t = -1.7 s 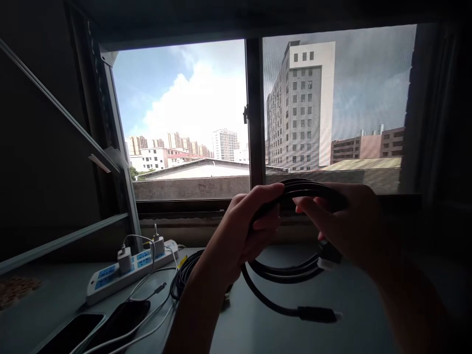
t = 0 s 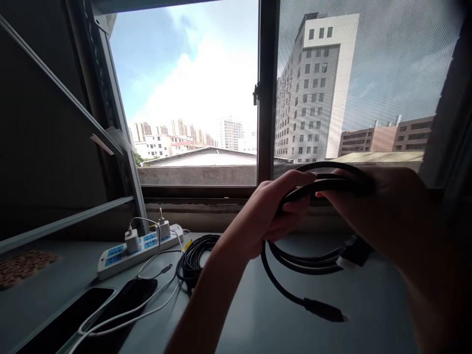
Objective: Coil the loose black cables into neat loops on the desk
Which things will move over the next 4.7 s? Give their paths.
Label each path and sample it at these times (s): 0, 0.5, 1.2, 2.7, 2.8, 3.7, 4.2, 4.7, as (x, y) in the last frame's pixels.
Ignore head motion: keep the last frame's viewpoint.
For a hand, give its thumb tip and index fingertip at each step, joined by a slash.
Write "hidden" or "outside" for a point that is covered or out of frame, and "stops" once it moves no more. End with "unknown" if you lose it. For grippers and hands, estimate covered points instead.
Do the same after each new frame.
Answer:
black HDMI cable coil: (319, 226) (319, 227) (350, 239) (375, 282) (371, 276) (298, 211) (299, 216) (317, 221)
left hand: (313, 177)/(287, 209) (315, 179)/(289, 210) (316, 192)/(302, 215) (318, 226)/(330, 254) (317, 222)/(325, 246) (291, 165)/(273, 194) (289, 161)/(268, 199) (300, 162)/(279, 201)
right hand: (323, 183)/(328, 188) (325, 185)/(331, 197) (329, 196)/(334, 197) (326, 228)/(317, 220) (325, 225)/(319, 219) (298, 173)/(295, 160) (306, 178)/(300, 170) (316, 176)/(312, 174)

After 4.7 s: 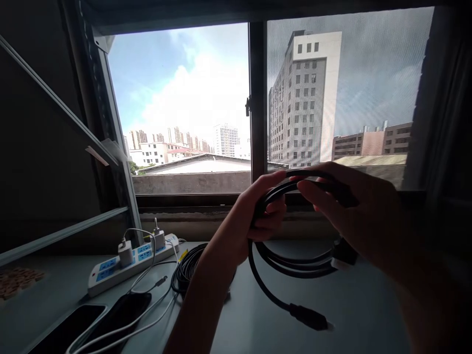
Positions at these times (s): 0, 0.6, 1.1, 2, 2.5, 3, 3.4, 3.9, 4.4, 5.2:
black HDMI cable coil: (301, 228) (344, 248) (417, 339) (325, 211) (303, 193) (293, 195) (303, 198) (284, 202) (279, 207) (281, 228)
left hand: (284, 174)/(267, 211) (305, 187)/(294, 217) (389, 273)/(386, 297) (279, 164)/(284, 199) (278, 174)/(258, 203) (271, 178)/(242, 201) (278, 184)/(252, 204) (274, 183)/(249, 200) (271, 190)/(250, 201) (276, 210)/(266, 217)
right hand: (299, 187)/(297, 185) (320, 195)/(321, 188) unknown

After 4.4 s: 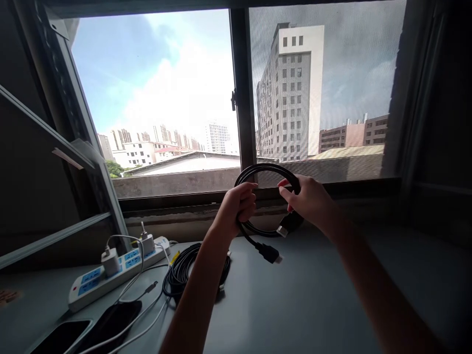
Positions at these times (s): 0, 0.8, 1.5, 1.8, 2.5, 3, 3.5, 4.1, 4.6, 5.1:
black HDMI cable coil: (268, 203) (271, 223) (266, 237) (267, 245) (267, 249) (267, 251) stops
left hand: (258, 187)/(238, 199) (266, 205)/(256, 214) (256, 223)/(256, 225) unknown
right hand: (281, 190)/(280, 189) (284, 217)/(287, 220) (276, 231)/(280, 232) (277, 239)/(281, 237) (278, 242)/(282, 240) unknown

